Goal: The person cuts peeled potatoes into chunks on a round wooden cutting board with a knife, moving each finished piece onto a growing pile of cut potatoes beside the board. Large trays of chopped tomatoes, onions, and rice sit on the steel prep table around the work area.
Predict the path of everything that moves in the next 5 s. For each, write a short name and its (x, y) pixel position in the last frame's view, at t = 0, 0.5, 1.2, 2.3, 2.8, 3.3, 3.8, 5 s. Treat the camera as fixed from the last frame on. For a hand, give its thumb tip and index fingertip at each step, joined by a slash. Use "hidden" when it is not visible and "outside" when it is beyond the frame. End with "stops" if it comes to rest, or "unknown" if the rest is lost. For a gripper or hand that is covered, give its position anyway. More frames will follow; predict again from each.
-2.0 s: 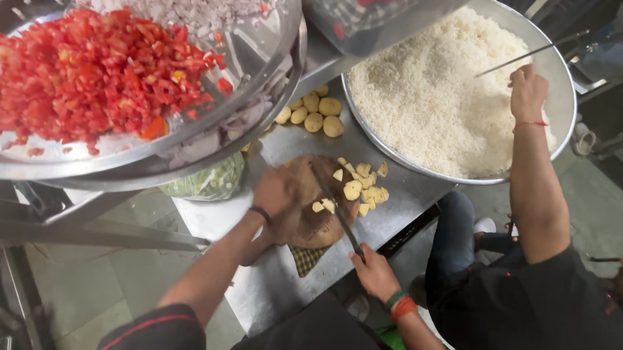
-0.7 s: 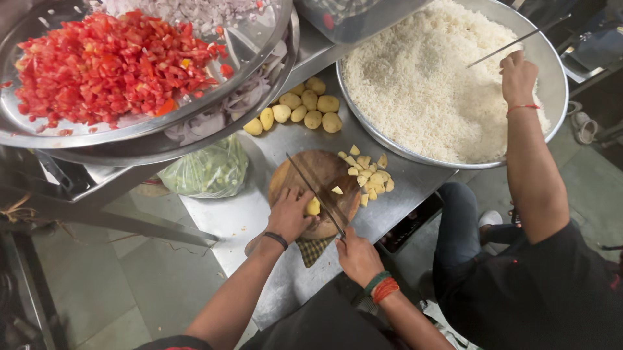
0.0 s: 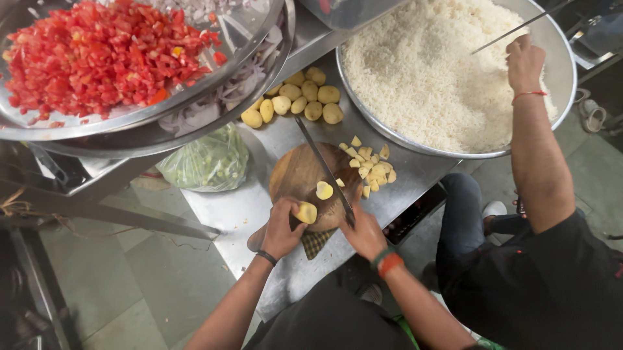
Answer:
long kitchen knife: (331, 180) (324, 206) (320, 206) (358, 210) (345, 212) (309, 183) (309, 183) (317, 200)
trimmed potato piece: (324, 190) (324, 190) (324, 190) (323, 194) (293, 193) (365, 289) outside hidden
left hand: (305, 225)/(294, 210) (310, 209)/(305, 198) (308, 216)/(303, 203) (323, 200)/(328, 183) (293, 190)/(295, 181) (383, 311)/(403, 295) (359, 245)/(363, 237) (297, 210)/(296, 197)
right hand: (338, 219)/(349, 216) (336, 233)/(345, 230) (329, 225)/(338, 219) (358, 236)/(359, 246) (344, 233)/(354, 225) (387, 275)/(374, 268) outside (337, 237)/(339, 226)

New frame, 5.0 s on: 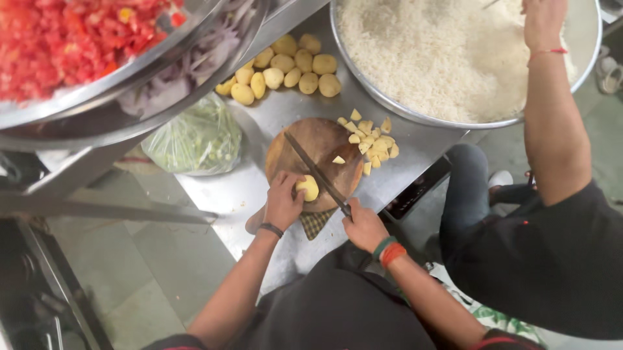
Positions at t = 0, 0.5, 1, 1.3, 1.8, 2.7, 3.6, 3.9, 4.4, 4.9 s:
long kitchen knife: (324, 181) (331, 205) (312, 185) (332, 200) (328, 192) (330, 195) (347, 167) (333, 172) (331, 179) (335, 189)
peeled potato: (308, 188) (309, 189) (309, 189) (315, 182) (317, 189) (318, 185) (331, 167) (319, 183) stops
left hand: (304, 192)/(303, 179) (303, 189)/(301, 179) (305, 190)/(301, 183) (309, 191)/(311, 178) (317, 195)/(313, 187) (310, 190)/(310, 181) (332, 174)/(326, 161) (316, 197)/(315, 183) (306, 185)/(316, 168) (320, 189)/(317, 174)
right hand: (346, 217)/(348, 206) (354, 247)/(362, 237) (339, 227)/(344, 215) (354, 239)/(361, 230) (348, 232)/(356, 227) (347, 237)/(357, 233) (363, 201)/(371, 199) (352, 211)/(361, 209) (348, 220)/(359, 221) (355, 225)/(366, 223)

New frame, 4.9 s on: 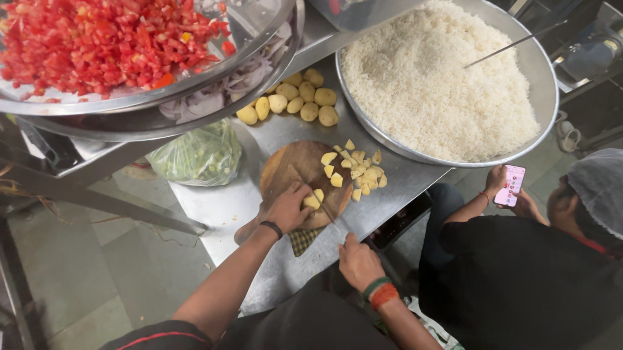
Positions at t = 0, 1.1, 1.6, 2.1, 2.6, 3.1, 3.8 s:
long kitchen knife: (325, 210) (327, 197) (347, 187) (352, 188) (320, 213) (321, 207) (326, 199)
peeled potato: (313, 199) (325, 187) hidden hidden hidden hidden hidden
oval peeled potato: (247, 115) (264, 112) (264, 142) (309, 197) (308, 199) (316, 202) (325, 206)
left hand: (310, 209)/(309, 194) (274, 117)/(261, 113) (276, 150)/(266, 131) (316, 209)/(308, 190) (302, 205)/(302, 193) (311, 211)/(310, 201) (321, 219)/(316, 202)
right hand: (341, 246)/(351, 246) (350, 226)/(357, 225) (358, 212)/(365, 216) (360, 213)/(367, 215) (328, 249)/(336, 244) (333, 249)/(343, 245) (342, 243)/(352, 241)

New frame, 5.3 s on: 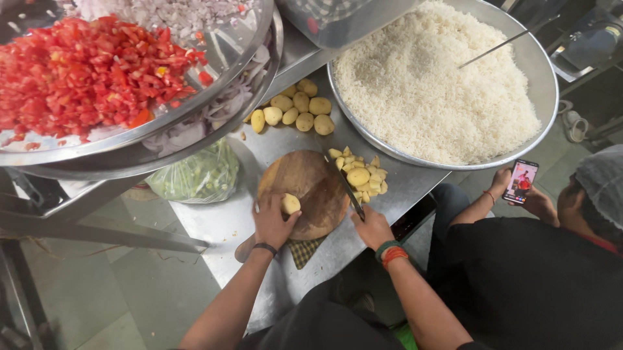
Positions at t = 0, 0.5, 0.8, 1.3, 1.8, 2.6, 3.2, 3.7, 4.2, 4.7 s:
long kitchen knife: (349, 191) (344, 196) (354, 189) (319, 216) (335, 207) (325, 209) (358, 193) (354, 202) (315, 205) (333, 207)
oval peeled potato: (290, 203) (292, 211) (303, 214) (315, 216) (323, 207) (320, 208) hidden hidden hidden hidden
narrow peeled potato: (257, 121) (257, 121) (257, 121) (257, 121) (257, 121) (259, 132) (260, 140) (284, 164) (310, 211) (319, 217)
left hand: (300, 212)/(284, 192) (300, 222)/(287, 202) (308, 226)/(299, 206) (312, 223)/(311, 212) (324, 217)/(319, 202) (295, 181)/(297, 178) (264, 126)/(256, 119) (294, 170)/(286, 158) (306, 213)/(305, 203) (311, 216)/(317, 206)
right hand: (352, 211)/(362, 215) (336, 220)/(351, 217) (358, 219)/(368, 222) (335, 254)/(345, 251) (349, 247)/(359, 249) (347, 251)/(356, 252) (367, 226)/(373, 230) (357, 233)/(365, 238) (334, 245)/(342, 244) (347, 243)/(351, 247)

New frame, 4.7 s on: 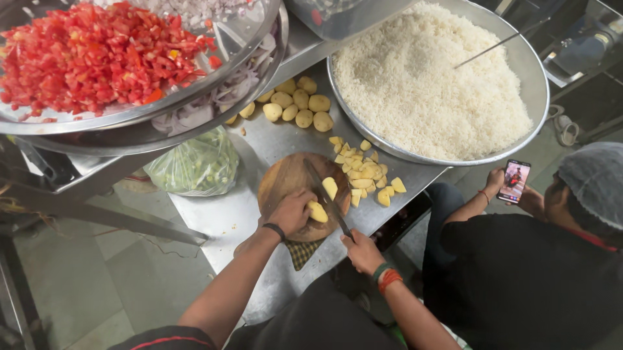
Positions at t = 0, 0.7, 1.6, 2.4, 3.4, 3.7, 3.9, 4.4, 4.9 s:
long kitchen knife: (331, 202) (338, 204) (324, 227) (333, 202) (331, 207) (325, 209) (323, 215) (336, 226) (350, 188)
narrow peeled potato: (317, 211) (320, 209) (328, 186) (311, 214) (322, 207) (320, 206) (318, 209) (332, 198) hidden
round peeled potato: (322, 122) (322, 122) (322, 122) (322, 122) (322, 122) (322, 122) (322, 122) (321, 107) (307, 200)
left hand: (310, 210)/(315, 200) (315, 217)/(321, 205) (306, 185)/(302, 184) (299, 216)/(309, 209) (319, 216)/(317, 205) (310, 215)/(313, 208) (288, 166)/(288, 166) (330, 134)/(334, 127) (316, 211)/(307, 187)
right hand: (344, 237)/(348, 242) (348, 242)/(352, 244) (333, 250)/(342, 251) (344, 233)/(353, 235) (345, 244)/(354, 244) (343, 242)/(351, 245) (340, 247)/(348, 247) (343, 248)/(351, 248) (354, 216)/(361, 218)

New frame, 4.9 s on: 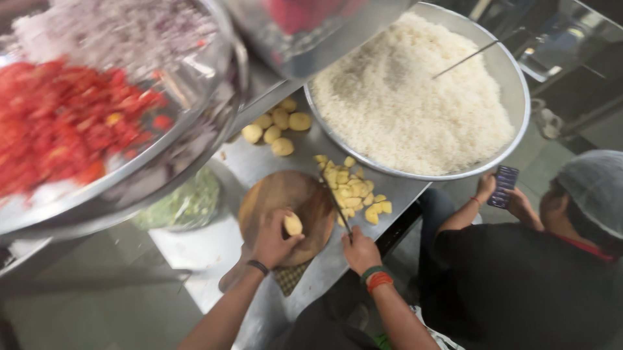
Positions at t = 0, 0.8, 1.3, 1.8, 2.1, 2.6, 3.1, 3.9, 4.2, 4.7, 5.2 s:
long kitchen knife: (337, 206) (318, 220) (320, 218) (310, 225) (310, 229) (303, 231) (307, 260) (306, 232) (327, 219) (311, 229) (307, 232)
round peeled potato: (292, 225) (307, 230) (304, 226) (303, 228) (300, 226) (301, 225) (301, 227) (300, 229) (302, 231) (302, 225) (302, 222)
left hand: (303, 235)/(291, 211) (301, 238)/(305, 223) (301, 240)/(307, 221) (306, 239)/(297, 219) (294, 236)/(294, 223) (294, 237)/(292, 230) (330, 205)/(334, 183) (294, 237)/(294, 228) (294, 244)/(311, 228) (302, 237)/(295, 217) (293, 235)/(291, 227)
right hand: (343, 235)/(351, 236) (334, 258)/(338, 263) (332, 255)/(339, 261) (333, 269)/(341, 266) (329, 266)/(339, 263) (324, 269)/(331, 269) (318, 276)/(327, 272) (329, 263)/(337, 260) (337, 254)/(345, 260) (334, 270)/(343, 268) (325, 265)/(331, 268)

